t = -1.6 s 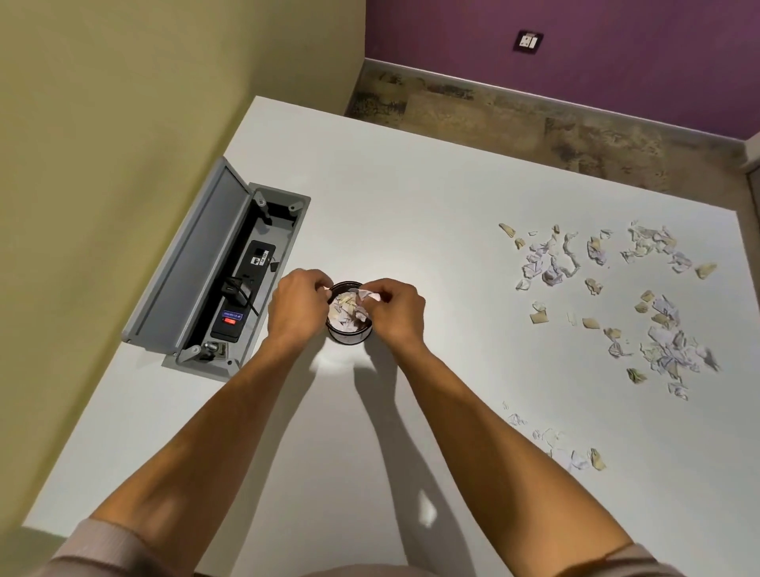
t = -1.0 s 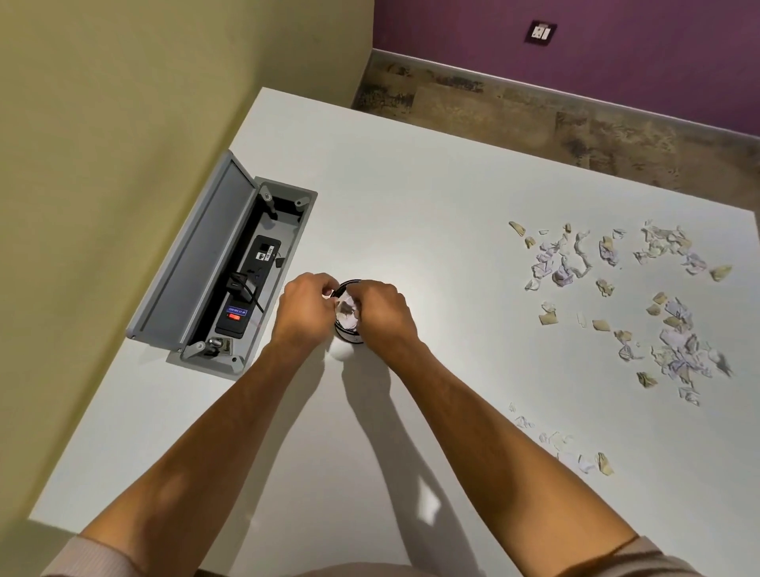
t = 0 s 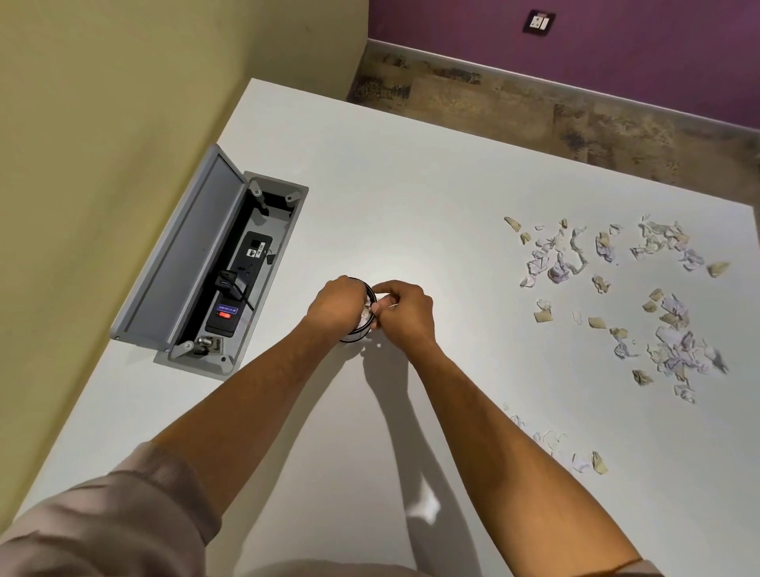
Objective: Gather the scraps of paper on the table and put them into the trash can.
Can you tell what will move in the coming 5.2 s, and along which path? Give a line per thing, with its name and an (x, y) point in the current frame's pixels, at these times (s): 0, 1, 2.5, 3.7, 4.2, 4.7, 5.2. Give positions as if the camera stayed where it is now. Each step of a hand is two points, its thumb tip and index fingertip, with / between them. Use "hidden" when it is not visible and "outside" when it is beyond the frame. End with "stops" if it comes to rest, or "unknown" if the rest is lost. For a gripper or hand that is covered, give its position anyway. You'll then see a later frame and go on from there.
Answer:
bunch of paper scraps: (365, 316) (365, 315) (349, 314) stops
bunch of paper scraps: (560, 449) (560, 449) (560, 449) (551, 505) (571, 512) (547, 502) (552, 502)
left hand: (358, 309)/(361, 313) (356, 313)/(362, 314) (512, 490)/(494, 439) (594, 485)/(576, 424) (581, 520)/(566, 509) (519, 505)/(525, 473) (543, 509)/(550, 518)
right hand: (393, 310)/(373, 293) (390, 312)/(374, 297) (590, 520)/(622, 499) (615, 554)/(648, 519) (576, 535)/(582, 495) (542, 525)/(562, 476) (557, 513)/(546, 490)

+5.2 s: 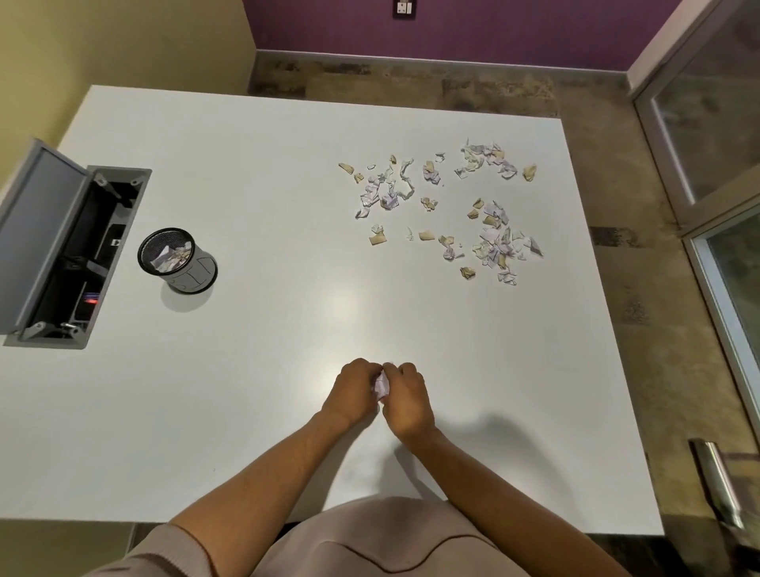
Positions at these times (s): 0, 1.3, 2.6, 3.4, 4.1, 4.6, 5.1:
bunch of paper scraps: (381, 384) (417, 371) (436, 385) (420, 390) (402, 382) (345, 359) (240, 289)
small beige paper scrap: (402, 411) (402, 411) hidden hidden (345, 404) (250, 354) (136, 268)
left hand: (371, 391)/(376, 396) (392, 370)/(404, 357) (386, 401)/(397, 381) (356, 413)/(359, 418) (343, 407)/(350, 404) (264, 358)/(264, 354) (160, 276)/(152, 268)
right hand: (389, 394)/(383, 379) (415, 374)/(414, 366) (436, 389)/(434, 380) (419, 393)/(416, 384) (400, 385)/(397, 377) (341, 362)/(341, 355) (235, 296)/(234, 289)

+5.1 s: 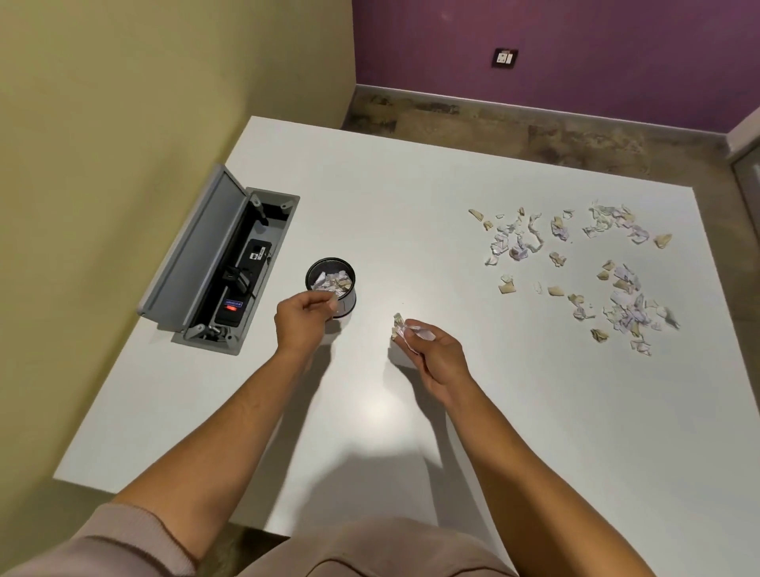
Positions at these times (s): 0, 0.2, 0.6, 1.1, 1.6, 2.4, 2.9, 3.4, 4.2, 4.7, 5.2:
bunch of paper scraps: (406, 328) (380, 301) (334, 274) (329, 277) (339, 280) (331, 281) stops
small beige paper scrap: (334, 300) (324, 277) (322, 262) hidden hidden hidden hidden hidden hidden hidden hidden
tiny white paper scrap: hidden hidden hidden hidden hidden hidden hidden hidden (464, 419) (488, 428) (420, 342)
left hand: (336, 305)/(333, 298) (327, 278)/(324, 273) (317, 266)/(326, 260) (313, 267)/(319, 260) (328, 289)/(336, 298) (375, 381)/(377, 362) (371, 407)/(370, 373) (371, 407)/(369, 372) (372, 411)/(368, 381) (370, 397)/(363, 370) (368, 387)/(362, 357)
right hand: (405, 335)/(404, 328) (375, 307)/(376, 299) (339, 271)/(333, 265) (352, 274)/(336, 265) (381, 304)/(369, 293) (492, 426)/(481, 429) (483, 474)/(484, 485) (482, 475)/(474, 469) (471, 430)/(463, 422) (487, 440)/(488, 432) (416, 352)/(415, 344)

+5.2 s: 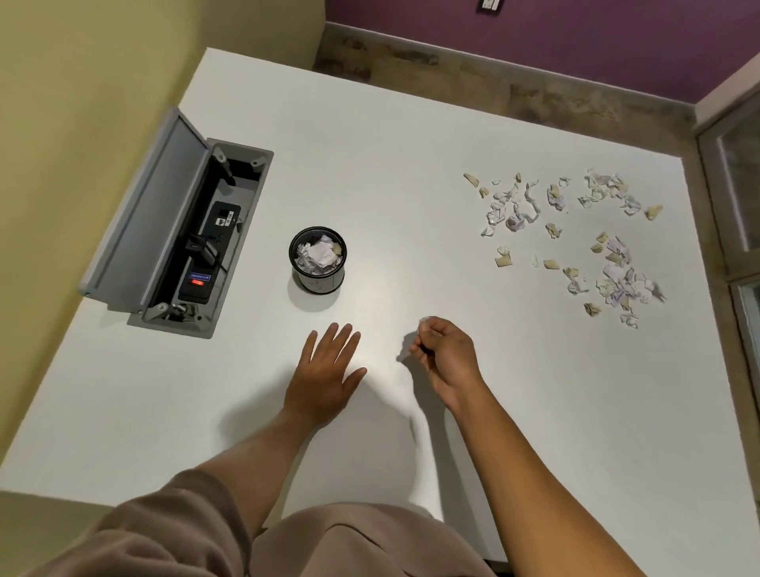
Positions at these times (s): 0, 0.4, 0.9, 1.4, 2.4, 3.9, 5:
tiny white paper scrap: (423, 322) (338, 249) hidden hidden hidden hidden hidden
bunch of white and lilac paper scraps: (509, 209) (509, 209) (509, 209) (509, 209) (509, 209) (543, 254) (547, 266)
bunch of white paper scraps: (625, 284) (625, 284) (625, 284) (625, 284) (625, 284) (586, 284) (600, 285)
left hand: (361, 369)/(354, 336) (359, 368)/(352, 337) (360, 370)/(354, 338) (396, 371)/(388, 344) (514, 276)/(492, 256) (559, 263)/(550, 243) (561, 269)/(550, 274)
right hand: (418, 333)/(418, 326) (343, 264)/(338, 253) (367, 270)/(362, 250) (479, 350)/(476, 335) (638, 307)/(661, 306) (596, 282)/(600, 267) (602, 284)/(602, 285)

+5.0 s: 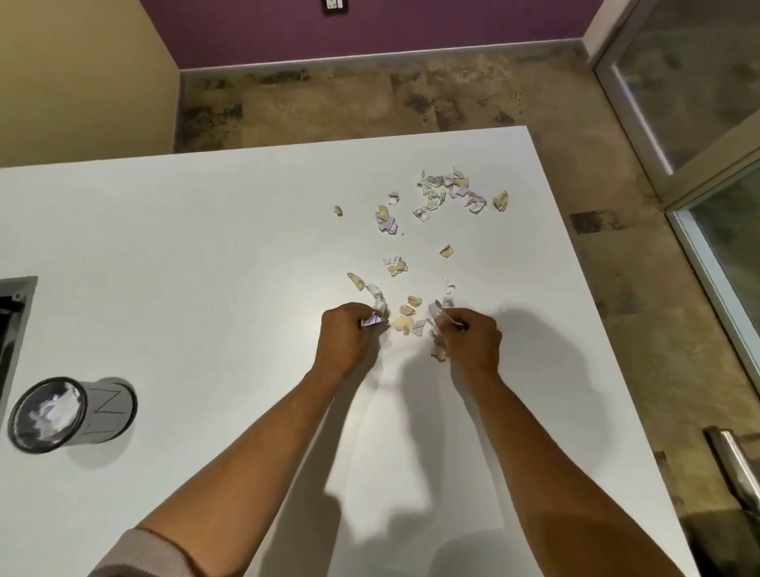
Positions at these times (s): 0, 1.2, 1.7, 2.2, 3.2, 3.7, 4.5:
bunch of white and lilac paper scraps: (372, 318) (81, 454) (8, 432) (25, 424) (56, 410) (68, 404) outside
bunch of white paper scraps: (443, 319) (229, 442) (141, 449) (149, 451) (114, 455) (126, 450) (41, 411)
left hand: (379, 322)/(369, 332) (101, 462)/(98, 455) (23, 437)/outside (72, 401)/(79, 395) (48, 421)/(59, 386) (60, 419)/(64, 417) (45, 485)/(54, 456)
right hand: (439, 321)/(435, 324) (220, 462)/(215, 454) (134, 471)/(118, 463) (140, 470)/(130, 458) (114, 473)/(96, 466) (119, 468)/(114, 455) (43, 425)/(35, 425)

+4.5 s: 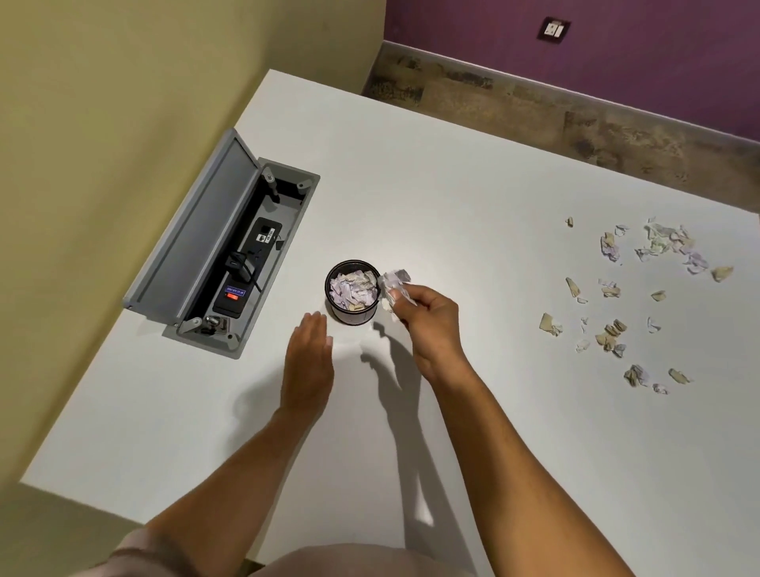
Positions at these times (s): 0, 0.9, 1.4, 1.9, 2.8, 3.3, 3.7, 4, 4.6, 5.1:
bunch of white paper scraps: (394, 284) (338, 289) (340, 290) (337, 289) (349, 288) stops
cluster of beige and lilac paper scraps: (648, 378) (648, 378) (648, 378) (648, 378) (648, 378) (648, 378) (648, 378) (648, 378) (646, 379) (629, 351)
left hand: (324, 339)/(323, 320) (346, 359)/(332, 330) (346, 359)/(332, 330) (345, 359)/(332, 329) (346, 360)/(332, 339) (405, 393)/(391, 361) (493, 420)/(464, 376) (547, 413)/(509, 364) (566, 355)/(542, 315) (559, 354)/(540, 315)
right hand: (390, 295)/(390, 293) (347, 292)/(345, 290) (351, 294)/(339, 289) (347, 296)/(345, 295) (413, 311)/(396, 302) (509, 393)/(505, 378) (609, 445)/(630, 427) (659, 451)/(699, 442) (646, 380)/(689, 376) (662, 333)/(676, 320)

